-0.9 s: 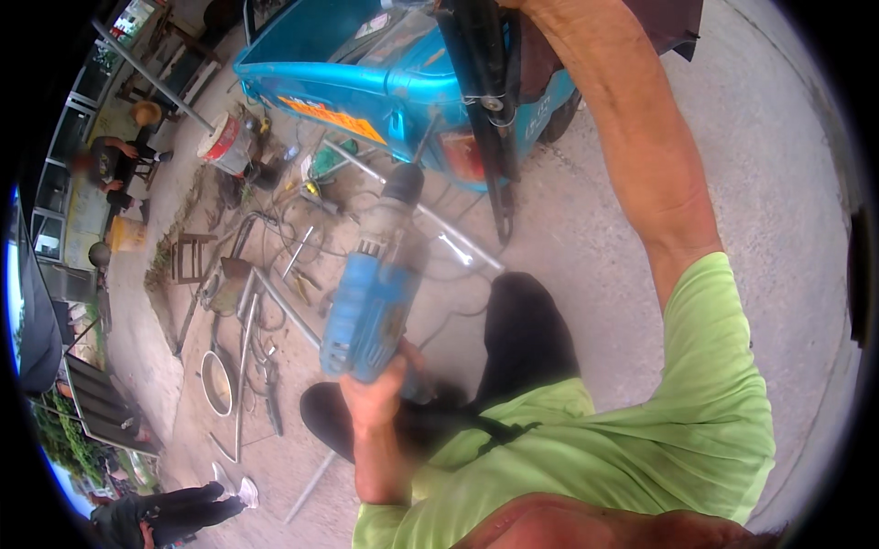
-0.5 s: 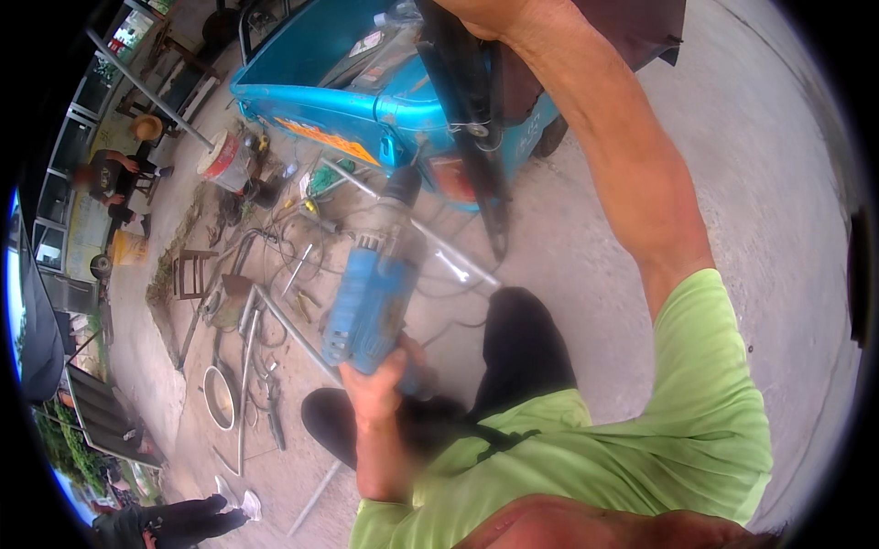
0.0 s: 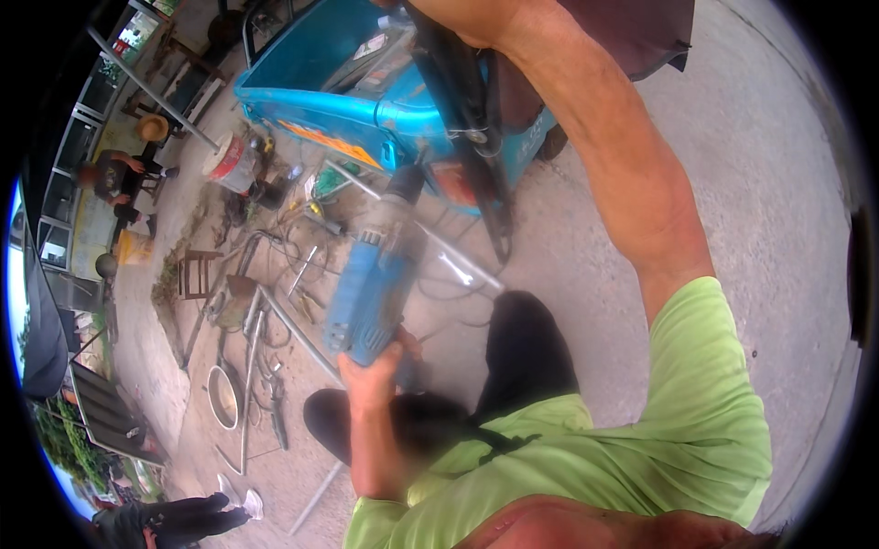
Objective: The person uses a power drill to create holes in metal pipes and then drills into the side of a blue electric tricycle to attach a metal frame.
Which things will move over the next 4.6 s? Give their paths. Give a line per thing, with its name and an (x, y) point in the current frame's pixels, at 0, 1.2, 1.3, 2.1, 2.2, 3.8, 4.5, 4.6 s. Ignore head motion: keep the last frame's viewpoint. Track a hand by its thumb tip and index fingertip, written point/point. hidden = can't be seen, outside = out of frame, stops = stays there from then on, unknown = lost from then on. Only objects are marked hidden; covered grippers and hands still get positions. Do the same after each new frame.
blue power drill: (376, 277) (378, 272) (380, 267) (388, 295) (391, 294) (386, 277) (390, 292) (388, 288)
left hand: (400, 344)/(392, 314) (396, 346)/(393, 308) (399, 340)/(396, 302) (414, 363)/(404, 333) (415, 360)/(405, 332) (414, 343)/(408, 315) (418, 362)/(420, 344) (414, 362)/(411, 338)
right hand: outside outside outside outside outside (411, 238)/(384, 237) (413, 261)/(388, 254) (413, 259)/(387, 254)

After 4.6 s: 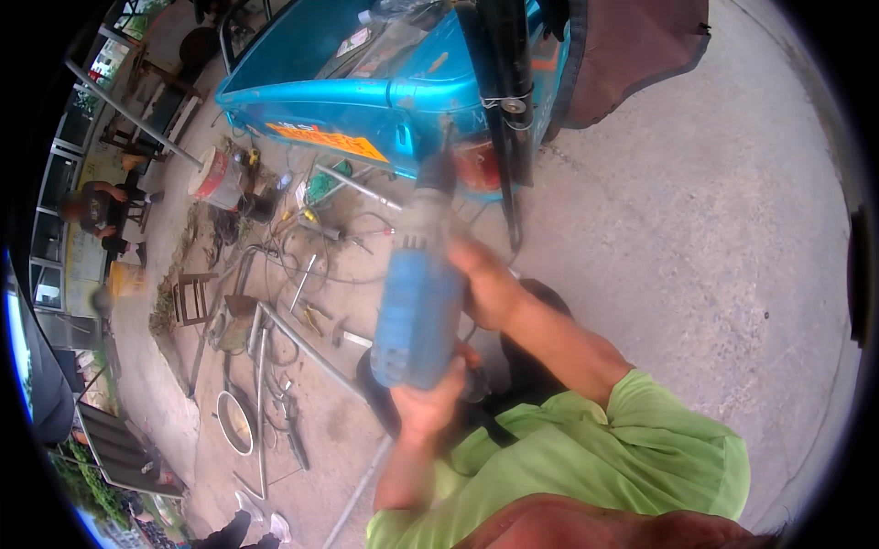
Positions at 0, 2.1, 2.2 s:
right hand: (452, 249)/(415, 248) (442, 235)/(400, 236) (449, 236)/(406, 237)

